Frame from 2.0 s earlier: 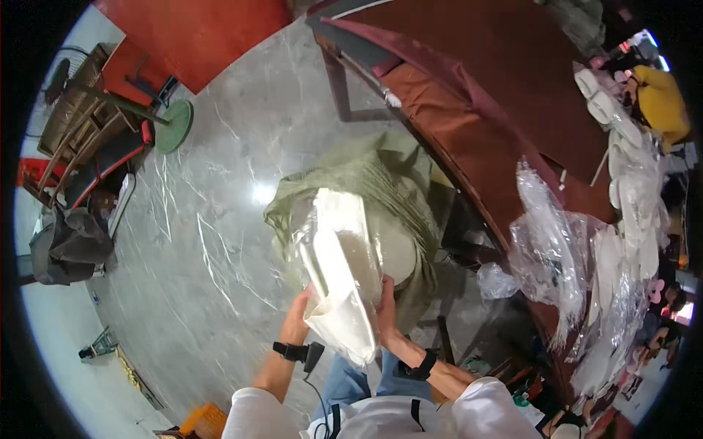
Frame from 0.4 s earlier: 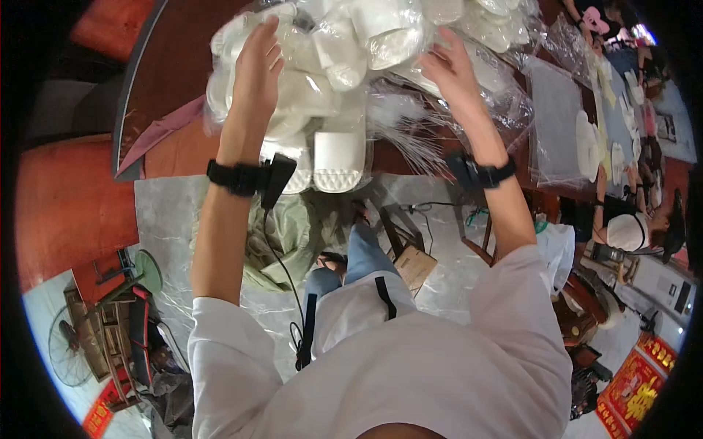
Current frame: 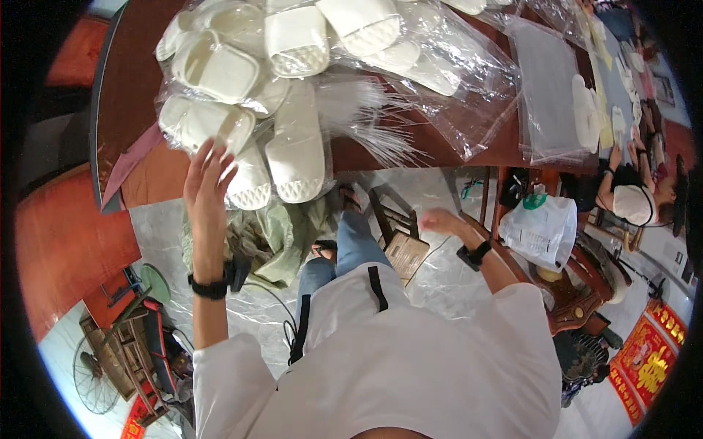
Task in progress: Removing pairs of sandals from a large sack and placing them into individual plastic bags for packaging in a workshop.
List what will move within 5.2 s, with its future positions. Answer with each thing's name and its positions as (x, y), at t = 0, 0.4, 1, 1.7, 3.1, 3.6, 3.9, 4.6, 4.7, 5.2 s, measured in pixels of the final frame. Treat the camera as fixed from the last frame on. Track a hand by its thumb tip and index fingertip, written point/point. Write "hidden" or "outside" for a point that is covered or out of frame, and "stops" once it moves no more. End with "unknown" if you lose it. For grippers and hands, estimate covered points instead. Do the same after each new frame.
green woven sack: (275, 241) (275, 241) (275, 241) (275, 241) (275, 241) (244, 229) (253, 214) stops
small wooden stool: (404, 252) (404, 252) (394, 267) (418, 238) (413, 216) stops
left hand: (211, 160)/(209, 141) (222, 222)/(221, 208) (246, 272)/(247, 261) (265, 264)/(266, 256) (275, 268)/(269, 257) (275, 269)/(280, 268) (282, 269)/(280, 266) (280, 262)/(266, 258) (281, 261)/(267, 257) (272, 267)/(277, 262)
right hand: (421, 227)/(419, 225) (414, 306)/(412, 301) (412, 274)/(410, 276) (440, 246)/(426, 248) (273, 251)/(267, 245) (279, 251)/(280, 243) (281, 219)/(298, 208) (269, 215)/(291, 205) (268, 213)/(287, 205) (263, 232)/(274, 226)

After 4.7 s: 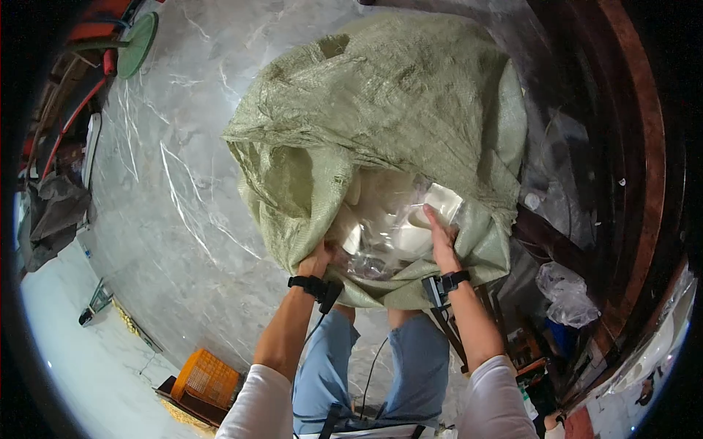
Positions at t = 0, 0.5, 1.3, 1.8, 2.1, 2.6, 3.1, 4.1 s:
bunch of bagged white sandals: (384, 225) (392, 230) outside hidden (672, 283) (670, 248) stops
bunch of bagged white sandals: hidden hidden hidden hidden hidden (437, 197) (437, 197) (403, 159)
left hand: (343, 248)/(327, 218) (335, 253)/(341, 249) outside unknown
right hand: (430, 208)/(440, 218) (401, 220)/(406, 220) outside/(545, 430) unknown

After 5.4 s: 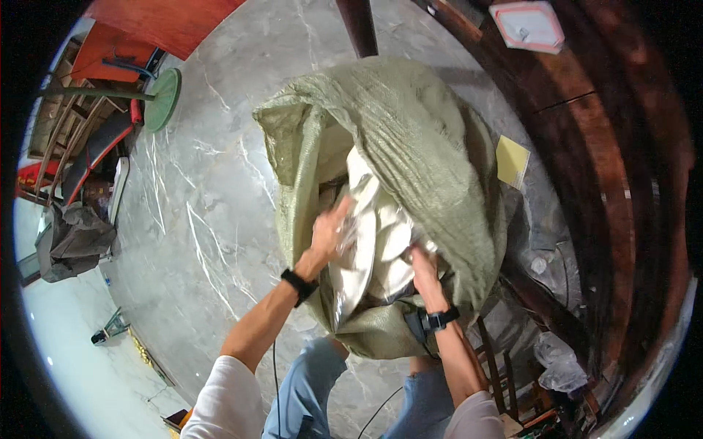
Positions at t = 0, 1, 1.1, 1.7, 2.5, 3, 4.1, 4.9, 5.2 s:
green woven sack: (384, 198) (384, 198) (384, 198) (384, 198) (384, 198) (384, 198) (383, 215) (422, 224) (418, 220)
bunch of bagged white sandals: (373, 241) hidden hidden hidden (662, 183) stops
bunch of bagged white sandals: hidden hidden hidden hidden hidden (408, 270) (408, 270) (438, 260) (445, 257)

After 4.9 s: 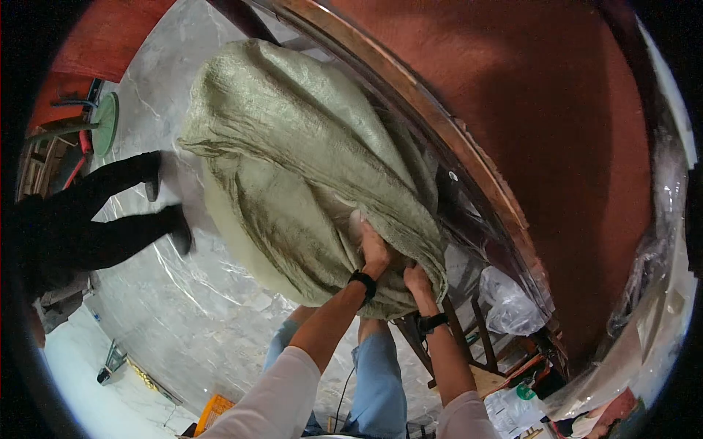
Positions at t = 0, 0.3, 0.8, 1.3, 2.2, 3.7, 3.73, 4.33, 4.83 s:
green woven sack: (321, 181) (313, 178) (380, 291) stops
bunch of bagged white sandals: (327, 212) (342, 209) (304, 188) (315, 228) hidden (676, 244) stops
left hand: (388, 240)/(364, 216) (347, 222)/(325, 199) (326, 158)/(304, 152) (304, 234)/(306, 225) (213, 332)/(228, 299) unknown
right hand: (401, 264)/(411, 256) (392, 245)/(407, 241) (373, 202)/(378, 198) (356, 237)/(350, 229) unknown

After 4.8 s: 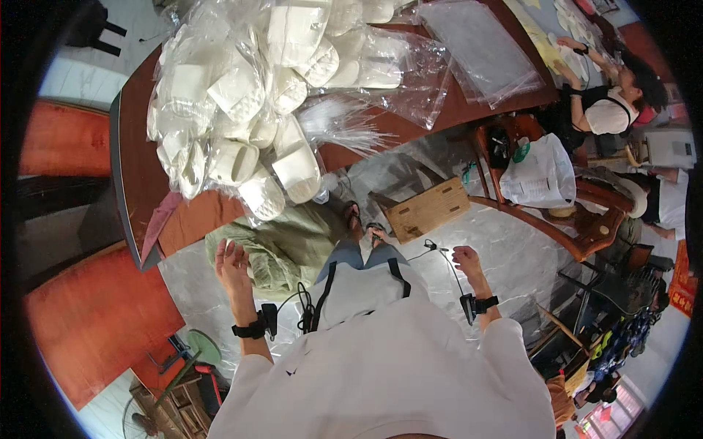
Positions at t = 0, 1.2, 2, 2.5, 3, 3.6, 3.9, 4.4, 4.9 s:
left hand: (232, 254)/(223, 240) (228, 219)/(217, 212) (338, 224)/(337, 222) (349, 250)/(350, 247) (331, 229)/(329, 227) (342, 207)/(341, 205) (346, 208)/(345, 204) (373, 179)/(367, 172) (191, 121)/(163, 138)
right hand: (456, 251)/(453, 250) (512, 196)/(507, 199) (487, 175)/(486, 178) (497, 251)/(498, 250) (453, 187)/(455, 180) (450, 158)/(450, 151) (443, 152)/(441, 144) (464, 156)/(460, 149) (448, 123)/(441, 117)

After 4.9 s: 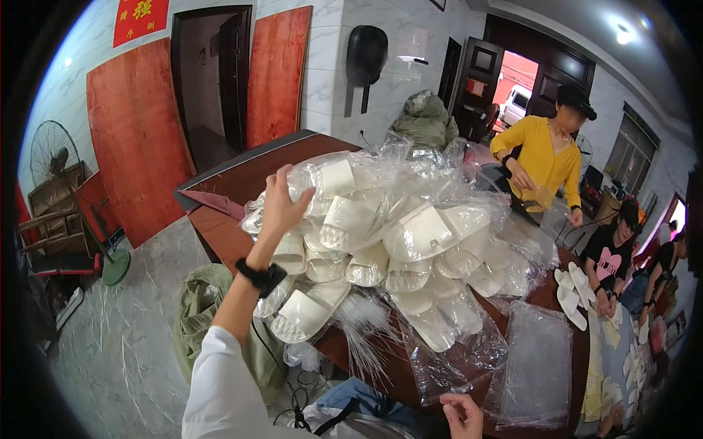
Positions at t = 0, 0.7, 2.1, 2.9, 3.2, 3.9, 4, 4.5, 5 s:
clear plastic bag: (335, 179) (337, 167) (471, 280) (485, 208) (447, 151) (477, 313) (470, 338) (466, 381) (462, 390)
pair of white sandals: (330, 179) (333, 163) (463, 301) (486, 283) (491, 292) stops
left hand: (311, 194)/(291, 175) (326, 177)/(321, 179) (508, 265)/(508, 262) (513, 155)/(511, 157) (464, 82)/(465, 81) (473, 197)/(474, 201) (482, 232)/(482, 235) (495, 292)/(487, 301) (505, 317)/(502, 316)
right hand: (449, 406)/(448, 397) (433, 395)/(431, 387) (455, 375)/(479, 353) (457, 372)/(476, 356) (457, 365)/(474, 350) (532, 390)/(570, 368) (535, 399)/(566, 379) (523, 425)/(524, 423) (519, 436)/(523, 428)

